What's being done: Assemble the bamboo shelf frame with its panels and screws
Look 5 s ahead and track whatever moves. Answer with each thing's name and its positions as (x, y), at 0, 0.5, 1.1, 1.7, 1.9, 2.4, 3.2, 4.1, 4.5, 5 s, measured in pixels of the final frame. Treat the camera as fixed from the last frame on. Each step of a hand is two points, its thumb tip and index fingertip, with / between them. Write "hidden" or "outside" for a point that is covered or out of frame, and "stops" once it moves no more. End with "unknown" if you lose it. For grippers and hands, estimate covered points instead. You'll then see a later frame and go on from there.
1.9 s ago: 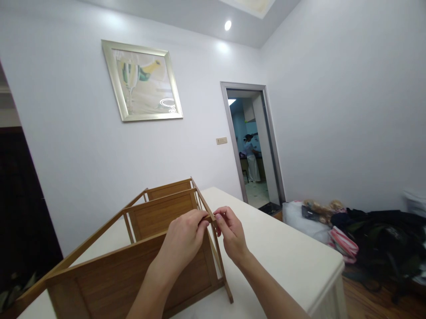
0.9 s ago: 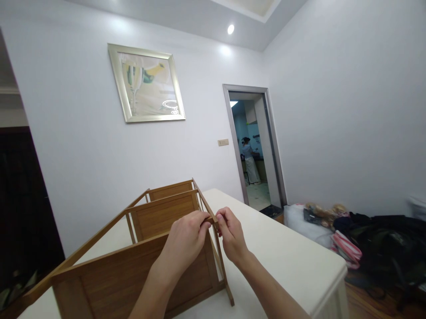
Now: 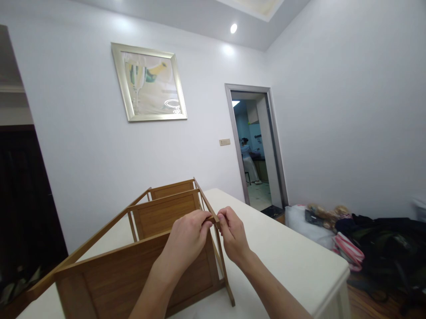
left hand: (209, 220)/(215, 220) (209, 220)/(215, 220) (209, 220)/(216, 219) (208, 220)/(215, 219) (208, 220)/(214, 220) (208, 220)/(215, 220) (208, 220)/(214, 220) (211, 219)/(218, 217) (211, 219)/(218, 215) (209, 221)/(215, 211)
right hand: (220, 213)/(219, 223) (219, 210)/(221, 224) (221, 209)/(220, 221) (219, 212)/(219, 223) (219, 212)/(219, 223) (220, 212)/(219, 223) (219, 212)/(218, 223) (223, 215)/(218, 218) (223, 213)/(218, 219) (231, 237)/(230, 239)

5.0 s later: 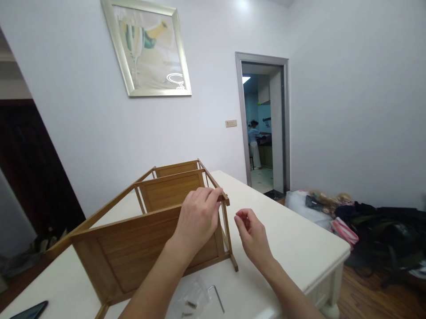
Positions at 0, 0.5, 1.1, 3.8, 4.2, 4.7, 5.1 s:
left hand: (216, 201)/(223, 191) (223, 250)/(226, 253) (212, 257)/(218, 251) unknown
right hand: (236, 216)/(236, 219) (234, 239)/(232, 242) (200, 301)/(197, 304) unknown

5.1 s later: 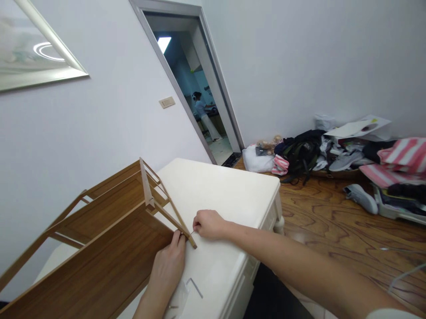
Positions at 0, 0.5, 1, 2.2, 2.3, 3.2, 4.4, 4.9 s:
left hand: (174, 247)/(184, 238) (175, 247)/(184, 236) (176, 248)/(183, 237) (181, 239)/(189, 233) stops

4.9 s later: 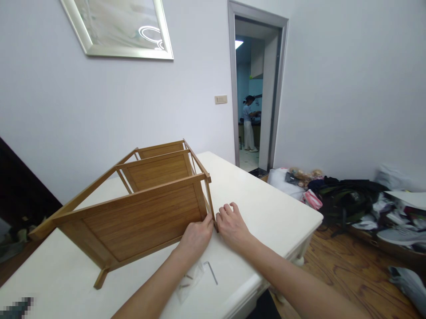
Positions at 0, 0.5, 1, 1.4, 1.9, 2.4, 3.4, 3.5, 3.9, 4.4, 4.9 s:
left hand: (206, 227)/(211, 226) (205, 228)/(210, 225) (207, 228)/(210, 225) (208, 228)/(211, 223) (207, 228)/(210, 224) (206, 228)/(210, 222) (205, 229)/(210, 220) (205, 229)/(210, 221) (202, 228)/(209, 223) (210, 225)/(217, 211) (211, 226)/(217, 213)

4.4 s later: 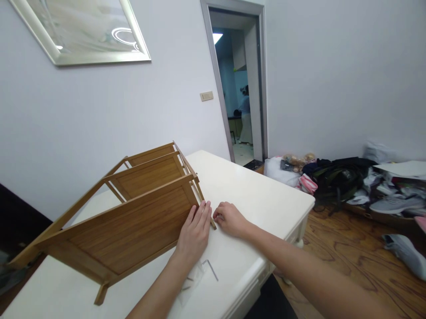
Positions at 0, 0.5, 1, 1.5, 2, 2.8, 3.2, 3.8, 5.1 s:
left hand: (206, 224)/(212, 209) (208, 224)/(213, 211) (206, 224)/(211, 212) (199, 228)/(205, 217) stops

